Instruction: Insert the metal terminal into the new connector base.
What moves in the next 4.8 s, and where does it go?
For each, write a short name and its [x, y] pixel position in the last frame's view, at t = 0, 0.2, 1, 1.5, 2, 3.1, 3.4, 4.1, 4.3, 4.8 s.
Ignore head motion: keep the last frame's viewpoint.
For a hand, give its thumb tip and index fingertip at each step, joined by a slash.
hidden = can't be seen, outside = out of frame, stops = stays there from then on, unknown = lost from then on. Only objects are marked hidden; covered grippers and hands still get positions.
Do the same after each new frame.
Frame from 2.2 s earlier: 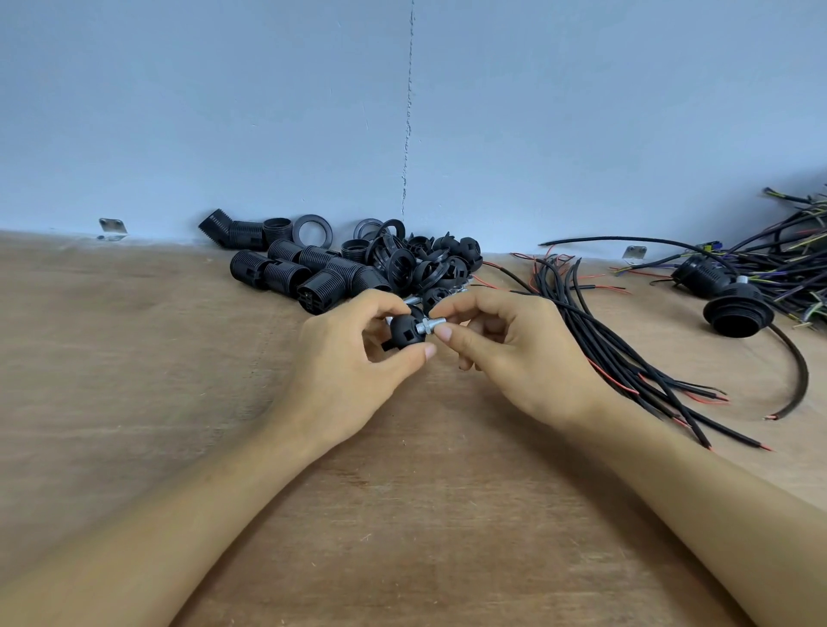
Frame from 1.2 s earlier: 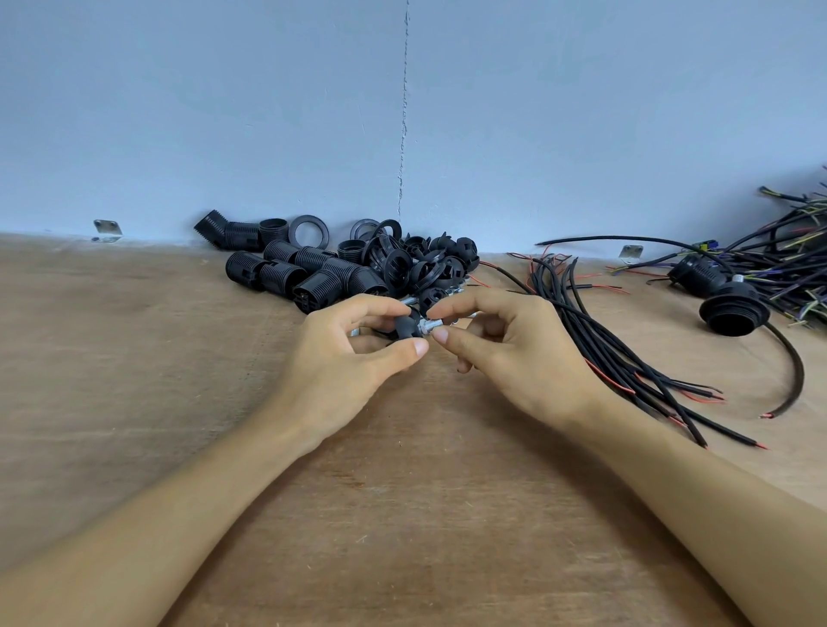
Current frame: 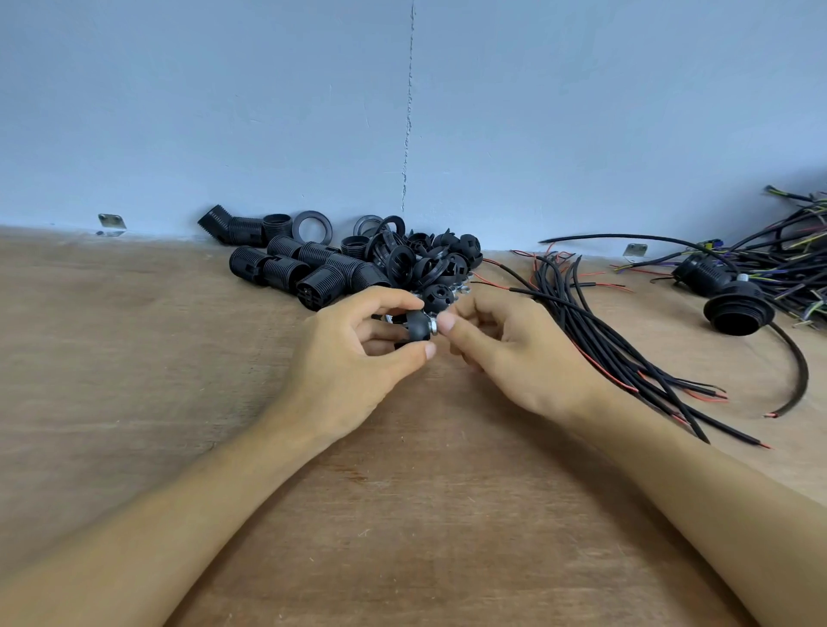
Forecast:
black plastic socket cap: [416, 326] [419, 326] [419, 327] [421, 329] [426, 331] [427, 333] [425, 329] [430, 334] stops
left hand: [433, 351]/[426, 304] [433, 350]/[425, 303] [435, 352]/[426, 305] [440, 351]/[428, 305] [441, 353]/[435, 308] [439, 359]/[435, 314] [442, 347]/[433, 308] [442, 353]/[439, 309] [441, 351]/[438, 314] [449, 355]/[438, 309]
right hand: [443, 306]/[446, 345] [451, 297]/[449, 331] [443, 315]/[449, 344] [446, 314]/[454, 342] [453, 303]/[460, 345] [443, 308]/[478, 348] [455, 297]/[465, 351] [445, 302]/[468, 350] [442, 298]/[463, 341] [457, 289]/[476, 356]

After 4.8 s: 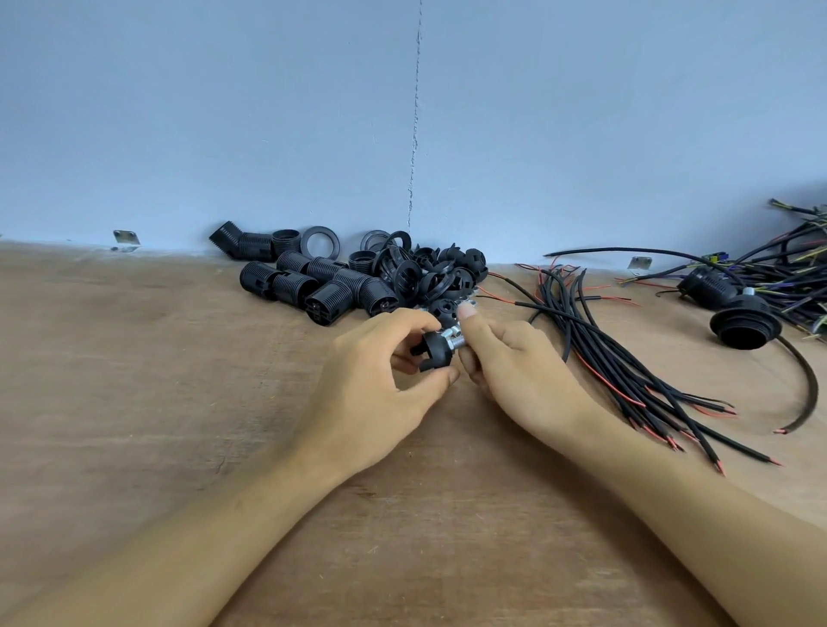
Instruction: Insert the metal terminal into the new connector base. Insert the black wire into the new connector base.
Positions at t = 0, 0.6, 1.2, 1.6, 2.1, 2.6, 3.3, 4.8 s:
black plastic socket cap: [437, 349] [418, 345] [406, 345] [370, 336] [409, 348] [416, 355] [417, 348] [421, 351]
threaded metal tube: [454, 337] [437, 355] [420, 372] [374, 356] hidden hidden hidden hidden
black two-wire cable: [563, 326] [530, 321] [435, 310] [466, 313] [539, 173] [586, 249] [586, 259] [537, 306]
left hand: [455, 371]/[444, 324] [439, 366]/[432, 315] [435, 346]/[438, 326] [354, 284]/[374, 317] [436, 358]/[426, 335] [453, 376]/[421, 337] [457, 367]/[427, 333] [458, 367]/[438, 338]
right hand: [463, 304]/[482, 371] [546, 331]/[534, 316] [460, 309]/[448, 295] [477, 329]/[467, 306] [526, 272]/[518, 303] [486, 282]/[482, 289] [458, 302]/[455, 302] [433, 329]/[438, 337]

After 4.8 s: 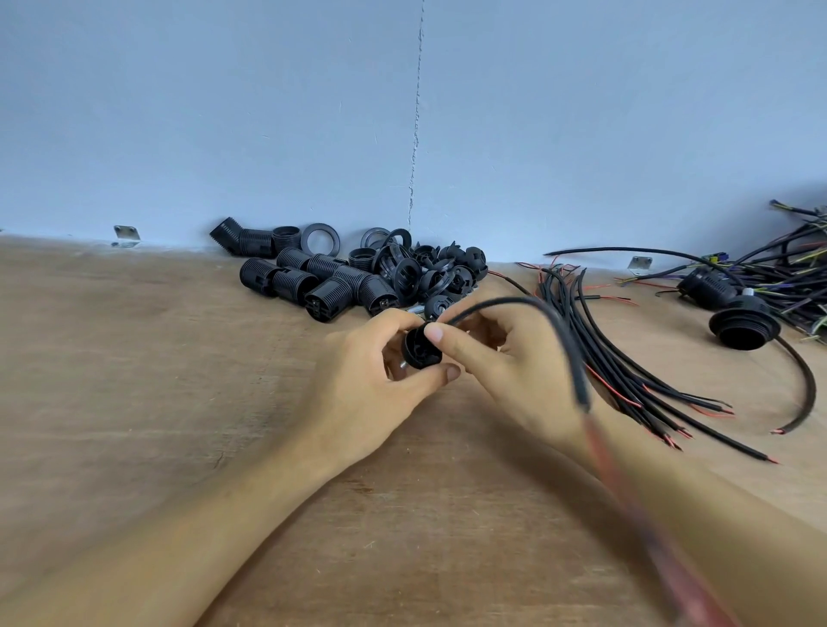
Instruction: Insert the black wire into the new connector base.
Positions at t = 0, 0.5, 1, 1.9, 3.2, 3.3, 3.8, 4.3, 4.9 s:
black plastic socket cap: [420, 348] [426, 345] [431, 351] [446, 353] [416, 316] [425, 316] [387, 318] [400, 312] [434, 323]
threaded metal tube: hidden [404, 359] [412, 370] [429, 370] [433, 333] [438, 330] [408, 320] [419, 316] [454, 327]
black two-wire cable: [536, 304] [521, 302] [472, 322] [461, 338] [447, 340] [452, 337] [457, 328] [481, 326] [475, 334]
left hand: [456, 364]/[438, 335] [446, 375]/[428, 327] [448, 374]/[435, 332] [458, 375]/[441, 334] [422, 329]/[412, 321] [416, 322]/[399, 323] [400, 310]/[395, 304] [407, 316]/[407, 308] [440, 337]/[424, 316]
right hand: [432, 326]/[437, 334] [435, 338]/[431, 343] [478, 291]/[444, 315] [456, 314]/[430, 325] [441, 346]/[440, 331] [449, 345]/[444, 332] [470, 335]/[458, 324] [457, 342]/[467, 301] [425, 352]/[424, 294]

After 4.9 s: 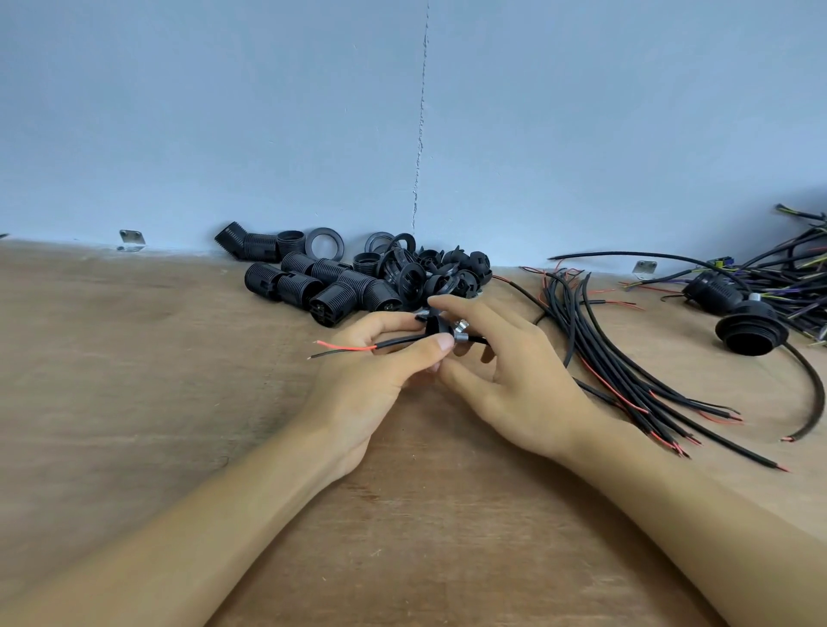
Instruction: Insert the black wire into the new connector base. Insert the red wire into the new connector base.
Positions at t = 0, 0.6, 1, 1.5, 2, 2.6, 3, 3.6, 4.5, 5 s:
black plastic socket cap: [439, 328] [475, 302] [489, 331] hidden hidden [514, 342] [526, 330] hidden hidden hidden
threaded metal tube: [460, 332] [498, 310] hidden hidden hidden hidden hidden hidden hidden hidden
black two-wire cable: [481, 340] [511, 316] [471, 325] [471, 340] [485, 344] [500, 335] [496, 307] [461, 321] [444, 313] [457, 317]
black threaded socket body: [381, 297] [381, 297] [381, 297] [386, 288] [391, 279] [420, 346] [426, 339] [393, 360] [397, 364] [417, 384]
left hand: [446, 343]/[430, 321] [397, 330]/[392, 309] [401, 327]/[400, 290] [408, 286]/[386, 281] [415, 286]/[372, 258] [438, 364]/[430, 332] [451, 354]/[437, 312] [402, 313]/[406, 337] [410, 315]/[436, 325] [442, 325]/[474, 322]
right hand: [431, 358]/[430, 300] [460, 303]/[473, 275] [491, 296]/[491, 330] [478, 320]/[477, 313] [475, 348]/[464, 337] [483, 339]/[483, 334] [486, 310]/[479, 300] [481, 333]/[454, 317] [442, 317]/[431, 342] [455, 316]/[452, 329]

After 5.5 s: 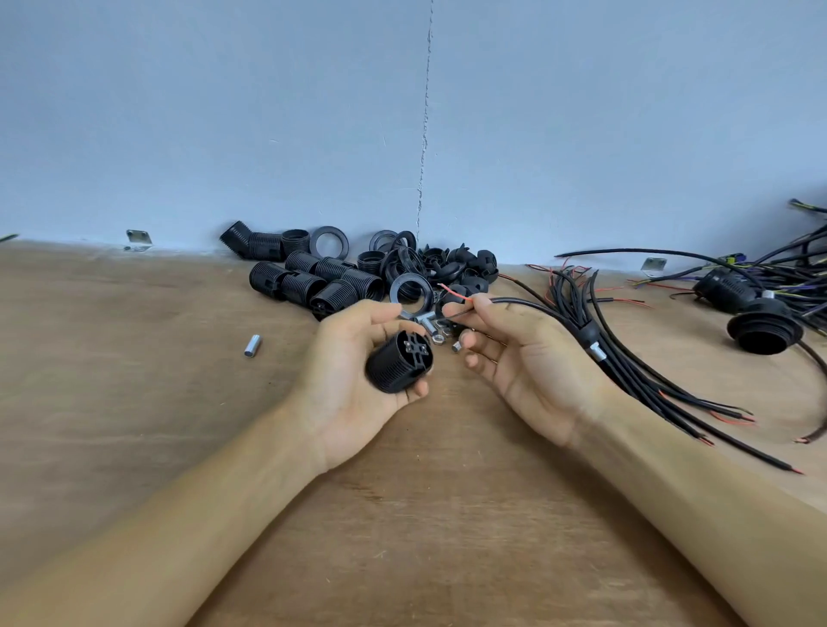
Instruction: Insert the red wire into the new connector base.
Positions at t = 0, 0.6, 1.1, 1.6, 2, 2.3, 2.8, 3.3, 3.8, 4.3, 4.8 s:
black plastic socket cap: [587, 335] [623, 369] [637, 379] [658, 403] [660, 404] [658, 405] [662, 406] [662, 409] [696, 442] [706, 446] [706, 447]
threaded metal tube: [597, 352] [633, 389] [647, 399] [668, 426] [670, 426] [670, 426] [675, 428] [677, 430] [711, 469] [718, 474] [718, 476]
black two-wire cable: [549, 310] [578, 324] [589, 323] [594, 328] [596, 329] [595, 330] [591, 331] [592, 331] [602, 325] [614, 321] [613, 325]
black threaded socket body: [399, 362] [427, 356] [409, 356] [407, 360] [408, 363] [412, 365] [407, 365] [407, 365] [407, 365] [411, 368] [411, 370]
left hand: [412, 322]/[425, 337] [454, 371]/[456, 338] [430, 385]/[426, 330] [432, 383]/[416, 337] [434, 385]/[410, 343] [447, 387]/[412, 342] [440, 386]/[403, 348] [446, 388]/[405, 346] [446, 383]/[402, 349] [446, 391]/[411, 349] [443, 395]/[413, 349]
right hand: [470, 300]/[454, 308] [465, 320]/[463, 322] [466, 314]/[460, 330] [454, 322]/[450, 346] [457, 320]/[454, 347] [456, 322]/[453, 349] [447, 331]/[455, 362] [443, 334]/[447, 360] [437, 341]/[442, 356] [443, 333]/[441, 350] [438, 337]/[437, 349]

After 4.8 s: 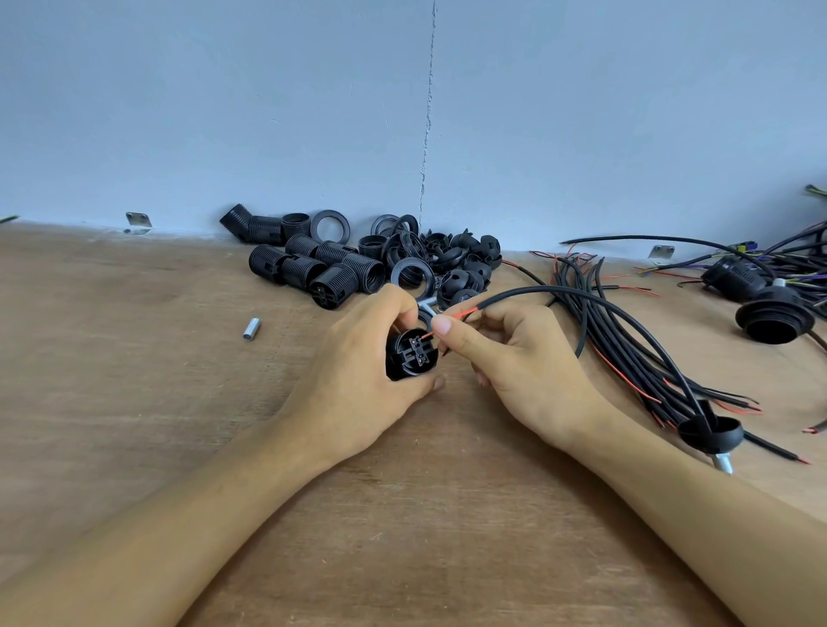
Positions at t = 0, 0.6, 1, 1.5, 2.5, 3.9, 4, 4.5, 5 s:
black plastic socket cap: [711, 434] [715, 438] [717, 440] [721, 446] [720, 451] [726, 466] stops
threaded metal tube: [722, 463] [728, 468] [728, 470] [738, 476] [740, 481] [747, 493] [747, 489] stops
left hand: [443, 380]/[413, 333] [443, 377]/[412, 331] [436, 372]/[415, 327] [450, 376]/[426, 325] [441, 364]/[436, 320] [439, 359]/[432, 320] [438, 360]/[431, 318] [448, 363]/[432, 319] [448, 368]/[430, 322]
right hand: [438, 321]/[437, 333] [433, 325]/[434, 335] [435, 324]/[434, 335] [438, 322]/[441, 334] [437, 316]/[438, 328] [440, 319]/[442, 336] [442, 313]/[444, 338] [446, 311]/[453, 346] [438, 318]/[452, 351]

